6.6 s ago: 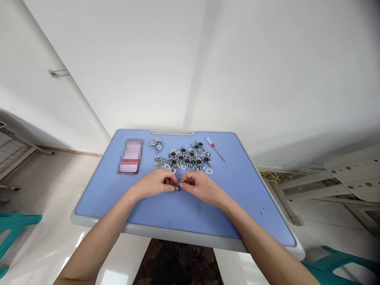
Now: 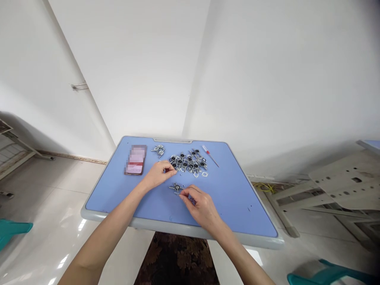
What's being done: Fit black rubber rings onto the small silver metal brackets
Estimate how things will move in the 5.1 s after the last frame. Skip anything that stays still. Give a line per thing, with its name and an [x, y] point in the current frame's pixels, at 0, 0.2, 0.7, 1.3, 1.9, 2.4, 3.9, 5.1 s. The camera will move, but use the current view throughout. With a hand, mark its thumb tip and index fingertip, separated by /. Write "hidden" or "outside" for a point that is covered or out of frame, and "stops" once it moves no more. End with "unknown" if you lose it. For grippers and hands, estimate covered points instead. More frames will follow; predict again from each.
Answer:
silver metal bracket with prongs and black centre: [176, 188] [176, 188] [176, 188] [177, 188] [178, 190] [177, 190] [177, 194] [179, 197]
left hand: [177, 171]/[174, 175] [176, 171]/[174, 175] [176, 176]/[176, 179] [172, 190]/[176, 184] [174, 192]/[178, 189] [174, 187]/[176, 188] [175, 190]/[177, 195] [176, 195]/[176, 196]
right hand: [183, 195]/[181, 199] [182, 192]/[180, 195] [183, 186]/[182, 190] [188, 190]/[186, 188] [186, 193]/[185, 193] [184, 191]/[183, 191] [183, 196]/[183, 198] [185, 198]/[183, 197]

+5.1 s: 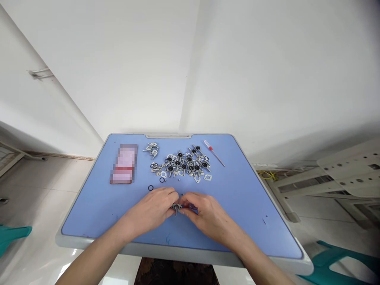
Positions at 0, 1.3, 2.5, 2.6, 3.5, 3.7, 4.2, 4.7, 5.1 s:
left hand: [172, 207]/[173, 210] [168, 197]/[170, 205] [173, 206]/[177, 203] [174, 206]/[179, 203] [174, 202]/[175, 207] [174, 203]/[175, 207] [173, 200]/[176, 205] stops

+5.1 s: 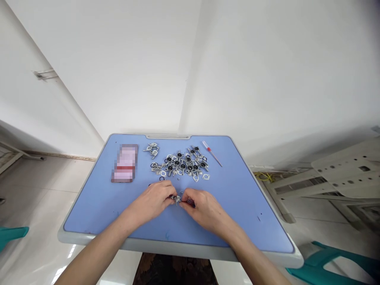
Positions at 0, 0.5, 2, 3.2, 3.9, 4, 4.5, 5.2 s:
silver metal bracket with prongs and black centre: [176, 199] [175, 198] [175, 197] [174, 197] [174, 198] [174, 197] [174, 198] [177, 207]
small dark screwdriver: [189, 203] [190, 200] [187, 207] [189, 199] [187, 201] [187, 201] [187, 202] [201, 203]
left hand: [172, 198]/[175, 202] [169, 197]/[174, 196] [171, 197]/[178, 198] [172, 198]/[178, 198] [170, 196]/[175, 201] [170, 196]/[174, 201] [170, 197]/[174, 202] [173, 204]/[175, 210]

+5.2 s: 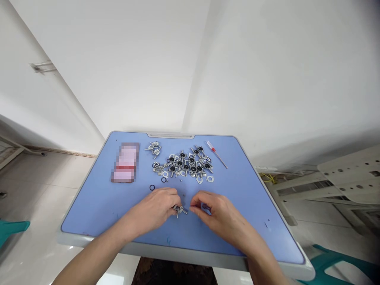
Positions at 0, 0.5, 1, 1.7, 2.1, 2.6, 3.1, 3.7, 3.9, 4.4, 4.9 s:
small dark screwdriver: [204, 207] [200, 210] [194, 201] [192, 198] [193, 200] [197, 207] [193, 208] [195, 204] [195, 204] [205, 207] [200, 200]
right hand: [194, 207]/[193, 211] [194, 206]/[186, 207] [191, 197]/[186, 197] [188, 194]/[184, 195] [189, 197]/[184, 201] [188, 204]/[183, 208] [190, 205]/[183, 211] [183, 203]/[183, 210] [182, 203]/[183, 209] [197, 191]/[189, 192] [195, 202]/[191, 202]

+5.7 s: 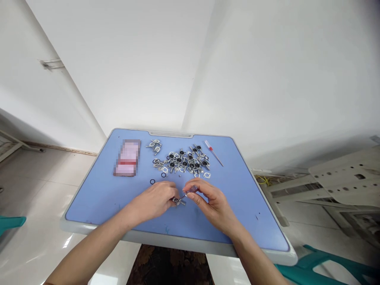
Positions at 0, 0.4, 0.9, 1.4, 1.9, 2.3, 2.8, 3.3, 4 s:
right hand: [189, 192]/[184, 193] [187, 194]/[183, 194] [188, 194]/[181, 185] [185, 196]/[180, 188] [187, 193]/[183, 188] [186, 197]/[179, 186] [184, 194]/[185, 193] [185, 195]/[185, 196] [185, 196]/[181, 189]

